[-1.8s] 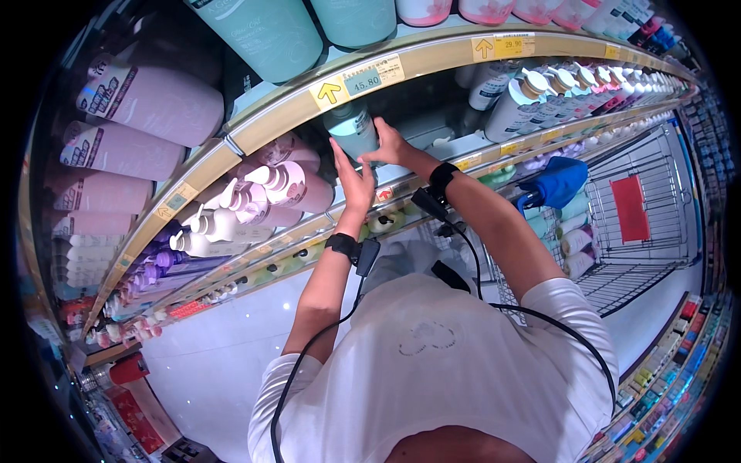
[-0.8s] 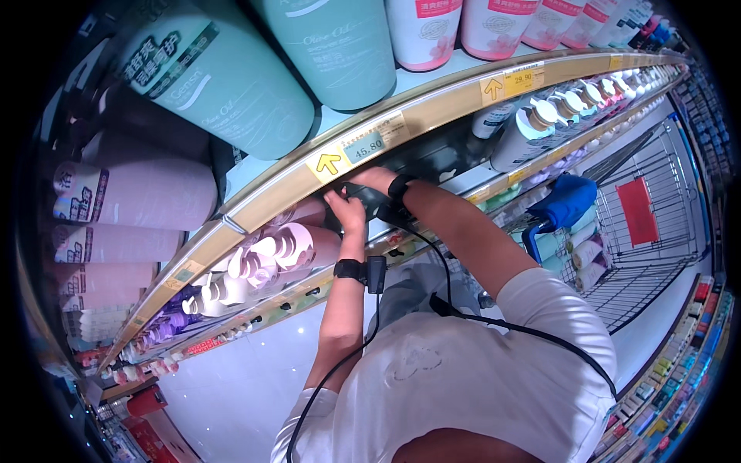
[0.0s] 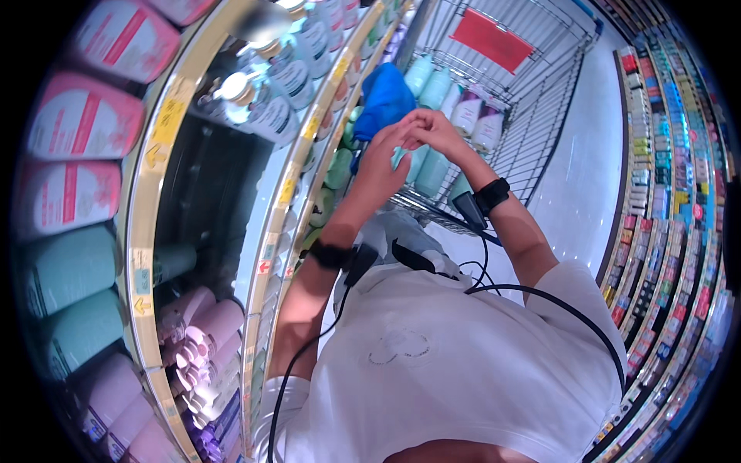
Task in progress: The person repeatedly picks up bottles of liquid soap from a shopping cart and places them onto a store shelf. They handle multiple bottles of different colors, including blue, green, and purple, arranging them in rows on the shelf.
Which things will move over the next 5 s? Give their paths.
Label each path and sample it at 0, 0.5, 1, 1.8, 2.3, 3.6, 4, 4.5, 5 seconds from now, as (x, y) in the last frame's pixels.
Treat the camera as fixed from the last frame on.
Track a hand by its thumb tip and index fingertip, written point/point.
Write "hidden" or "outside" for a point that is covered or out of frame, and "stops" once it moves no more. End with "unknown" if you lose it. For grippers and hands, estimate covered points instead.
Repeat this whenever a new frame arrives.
mint green pump bottle: (461, 185) (470, 177) (464, 176) (486, 115) (255, 225) (190, 279) (192, 278) (184, 280) (184, 280)
left hand: (407, 154)/(409, 127) (465, 171)/(460, 181) (464, 171)/(453, 185) (462, 159)/(451, 108) (303, 209)/(251, 190) (229, 264)/(207, 282) (231, 263)/(207, 280) (240, 269)/(215, 277) (419, 147)/(410, 110)
right hand: (405, 129)/(403, 130) (455, 184)/(460, 191) (444, 193)/(456, 199) (467, 148)/(482, 107) (296, 227)/(262, 177) (221, 276)/(210, 253) (219, 274)/(214, 259) (224, 269)/(206, 234) (407, 120)/(399, 112)

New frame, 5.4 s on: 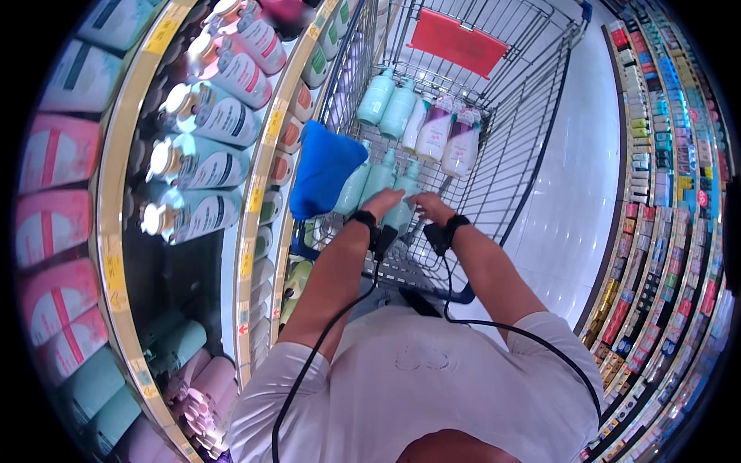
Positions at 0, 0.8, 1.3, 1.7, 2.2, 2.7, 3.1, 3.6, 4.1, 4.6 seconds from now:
mint green pump bottle: (402, 199) (414, 194) (369, 214) (213, 323) (204, 339) (202, 341) (203, 340) (200, 351) (194, 349) (189, 348)
left hand: (405, 188)/(396, 194) (422, 191)/(416, 196) (378, 255)/(315, 217) (244, 317)/(206, 321) (229, 329)/(206, 338) (230, 325)/(211, 346) (238, 331)/(215, 347) (236, 328)/(217, 355) (229, 327)/(210, 353) (225, 325)/(204, 350)
right hand: (409, 205)/(408, 200) (410, 200)/(417, 200) (369, 250)/(363, 184) (237, 339)/(200, 306) (224, 344)/(195, 333) (227, 347)/(191, 324) (232, 339)/(196, 319) (229, 346)/(190, 319) (222, 339)/(187, 315) (216, 333)/(194, 312)

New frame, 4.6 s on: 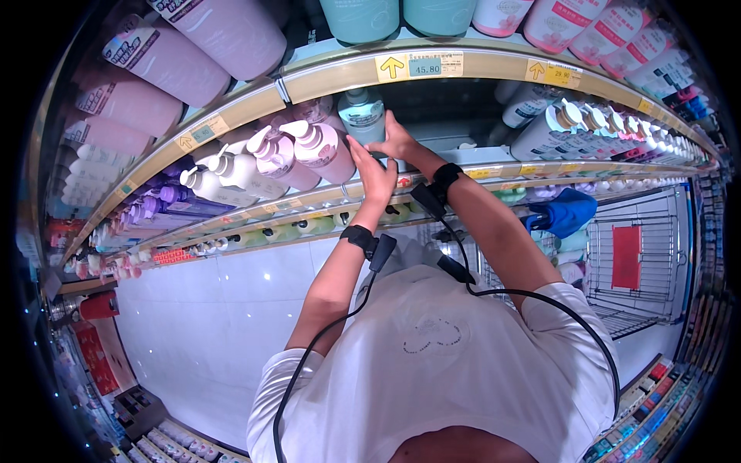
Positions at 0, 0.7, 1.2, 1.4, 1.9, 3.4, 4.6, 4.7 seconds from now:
mint green pump bottle: hidden hidden hidden hidden hidden (541, 260) (595, 282) (595, 283)
left hand: (392, 158)/(348, 137) (389, 158)/(345, 132) (390, 161)/(348, 135) (390, 160)/(348, 135) (396, 175)/(363, 147) (529, 267)/(519, 256) (595, 256)/(583, 260) (598, 255)/(583, 265)
right hand: (366, 147)/(377, 116) (390, 127)/(393, 111) (393, 96)/(388, 96) (391, 95)/(387, 94) (406, 110)/(389, 117) (523, 259)/(517, 263) (607, 270)/(580, 257) (609, 270)/(581, 256)

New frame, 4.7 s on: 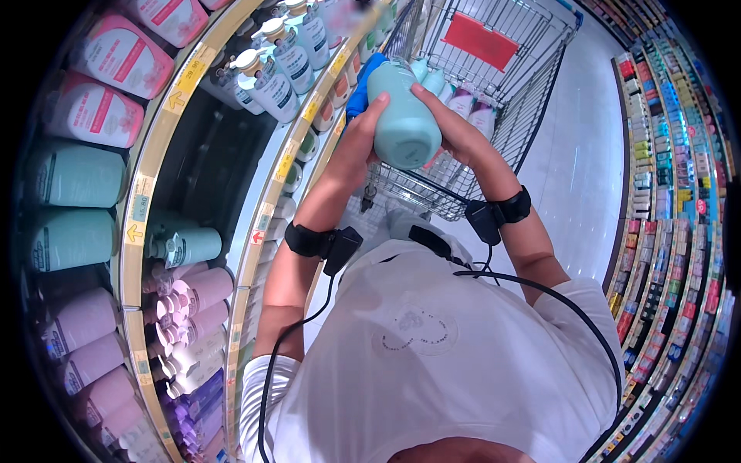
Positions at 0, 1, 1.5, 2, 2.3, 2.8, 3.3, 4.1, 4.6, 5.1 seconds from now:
mint green pump bottle: (402, 116) (307, 206) (245, 249) (216, 235) (211, 233) (203, 251) (197, 238) (197, 254) (191, 263) (186, 262)
left hand: (383, 94)/(404, 110) (293, 159)/(335, 148) (244, 205)/(276, 192) (267, 224)/(245, 193) (263, 230)/(218, 207) (248, 248)/(226, 258) (206, 254)/(201, 260) (240, 233)/(212, 250) (234, 237)/(212, 265) (232, 236)/(209, 268)
right hand: (419, 82)/(402, 104) (333, 127)/(333, 148) (263, 170)/(281, 178) (288, 231)/(249, 198) (265, 231)/(233, 213) (244, 248)/(212, 225) (239, 239)/(212, 214) (244, 248)/(211, 222) (222, 224)/(210, 221) (223, 226)/(209, 217)

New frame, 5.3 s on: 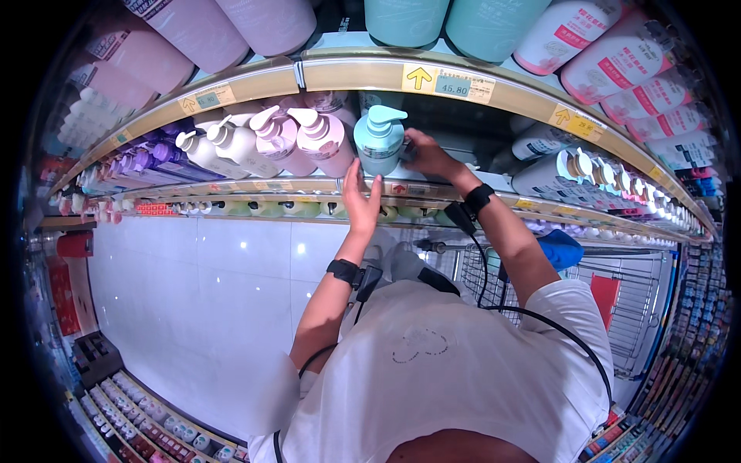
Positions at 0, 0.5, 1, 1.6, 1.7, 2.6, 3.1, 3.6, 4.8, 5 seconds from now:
mint green pump bottle: hidden hidden hidden hidden hidden (511, 262) (503, 274) (574, 318) (580, 309) (579, 299)
left hand: (378, 178)/(357, 159) (365, 186)/(358, 166) (368, 189)/(362, 168) (369, 203)/(370, 190) (371, 206)/(374, 195) (500, 271)/(495, 257) (493, 269)/(488, 257) (548, 319)/(564, 297) (593, 290)/(577, 295) (577, 293)/(568, 291)
right hand: (398, 164)/(398, 137) (379, 175)/(393, 148) (382, 174)/(387, 147) (418, 163)/(414, 143) (421, 166)/(416, 147) (490, 287)/(487, 284) (495, 269)/(489, 267) (560, 318)/(565, 313) (597, 299)/(564, 290) (585, 295)/(566, 286)

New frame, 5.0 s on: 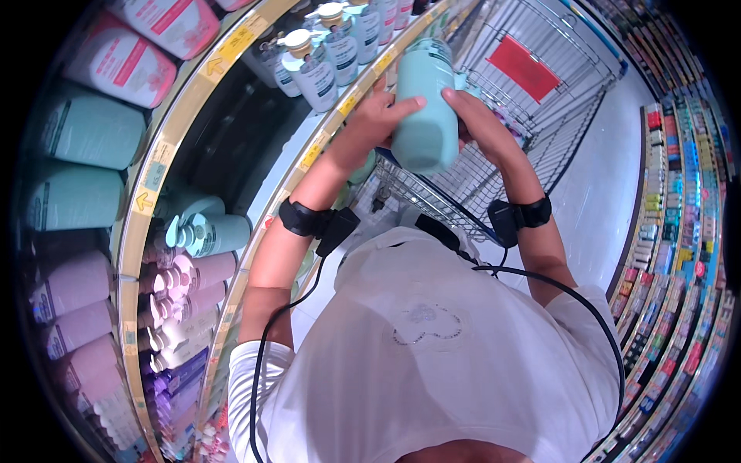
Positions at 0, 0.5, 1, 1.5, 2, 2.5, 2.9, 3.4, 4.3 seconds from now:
mint green pump bottle: (425, 104) (284, 146) (232, 186) (237, 188) stops
mint green pump bottle: (467, 105) (467, 105) (467, 105) (467, 105) (467, 105) (467, 105) (467, 105) (469, 104) (505, 100)
left hand: (419, 103)/(428, 109) (308, 175)/(260, 141) (278, 214)/(241, 207) (281, 217)/(248, 212) (283, 219)/(249, 212) (278, 224)/(244, 218) (368, 164)/(373, 145) (459, 132)/(444, 130) (492, 112)/(483, 118)
right hand: (445, 89)/(438, 104) (307, 180)/(277, 136) (257, 203)/(231, 169) (271, 205)/(248, 174) (270, 207)/(250, 172) (264, 211)/(244, 177) (401, 101)/(396, 97) (464, 116)/(474, 114) (516, 105)/(501, 99)

